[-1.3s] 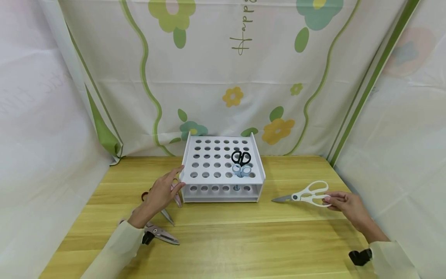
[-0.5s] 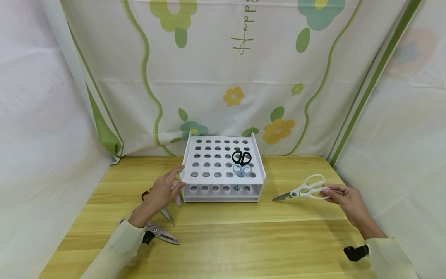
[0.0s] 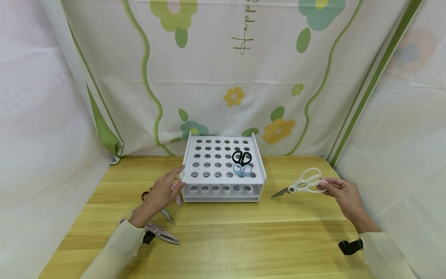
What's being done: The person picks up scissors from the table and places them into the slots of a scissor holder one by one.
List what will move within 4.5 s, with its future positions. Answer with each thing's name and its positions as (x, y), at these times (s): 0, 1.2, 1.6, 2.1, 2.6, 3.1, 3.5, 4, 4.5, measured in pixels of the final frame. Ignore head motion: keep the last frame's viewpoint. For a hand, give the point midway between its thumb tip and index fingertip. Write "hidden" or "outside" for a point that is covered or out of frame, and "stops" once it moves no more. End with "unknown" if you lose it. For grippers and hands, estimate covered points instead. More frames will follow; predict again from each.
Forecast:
white-handled scissors: (300, 186) (296, 164) (295, 157) (292, 150) (289, 144) (287, 140) (282, 140) (275, 141) (267, 138)
right hand: (323, 184) (320, 159) (320, 152) (317, 145) (315, 138) (312, 133) (307, 133) (298, 134) (288, 131)

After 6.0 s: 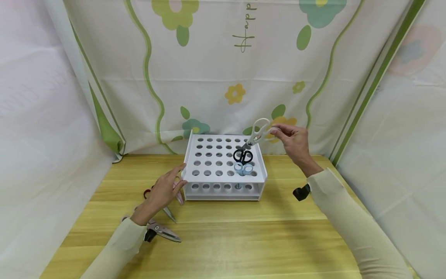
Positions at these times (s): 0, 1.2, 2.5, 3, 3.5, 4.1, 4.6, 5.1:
white-handled scissors: (255, 136) (250, 142) (246, 144) stops
right hand: (273, 128) (263, 132) (254, 134) (253, 134) (251, 132) (250, 131) (249, 134) (249, 135)

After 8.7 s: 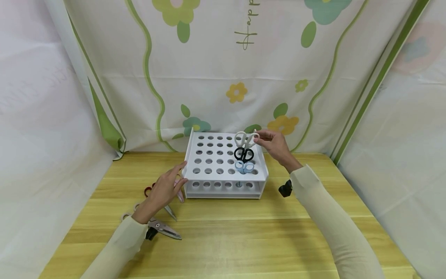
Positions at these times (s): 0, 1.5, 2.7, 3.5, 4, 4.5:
right hand: (254, 137) (258, 144) stops

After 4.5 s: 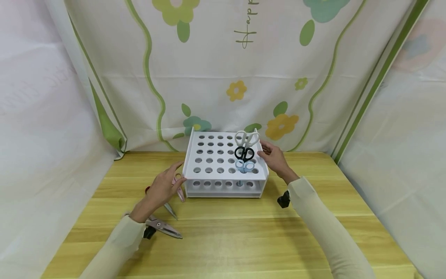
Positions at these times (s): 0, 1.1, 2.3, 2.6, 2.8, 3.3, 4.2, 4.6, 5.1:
left hand: (183, 171) (155, 184) (137, 196) (134, 200) (132, 202) (128, 207) (127, 216) stops

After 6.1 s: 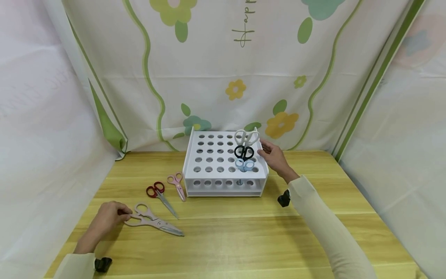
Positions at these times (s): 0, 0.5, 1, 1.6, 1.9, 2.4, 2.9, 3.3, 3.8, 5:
large pale pink kitchen scissors: (153, 222) (157, 221) (158, 221) (161, 217) (164, 213) (166, 207) (175, 194) (180, 183) (186, 171) (195, 150)
left hand: (128, 219) (131, 219) (132, 217) (133, 209) (134, 205) (137, 197) (145, 181) (150, 170) (157, 155) (170, 132)

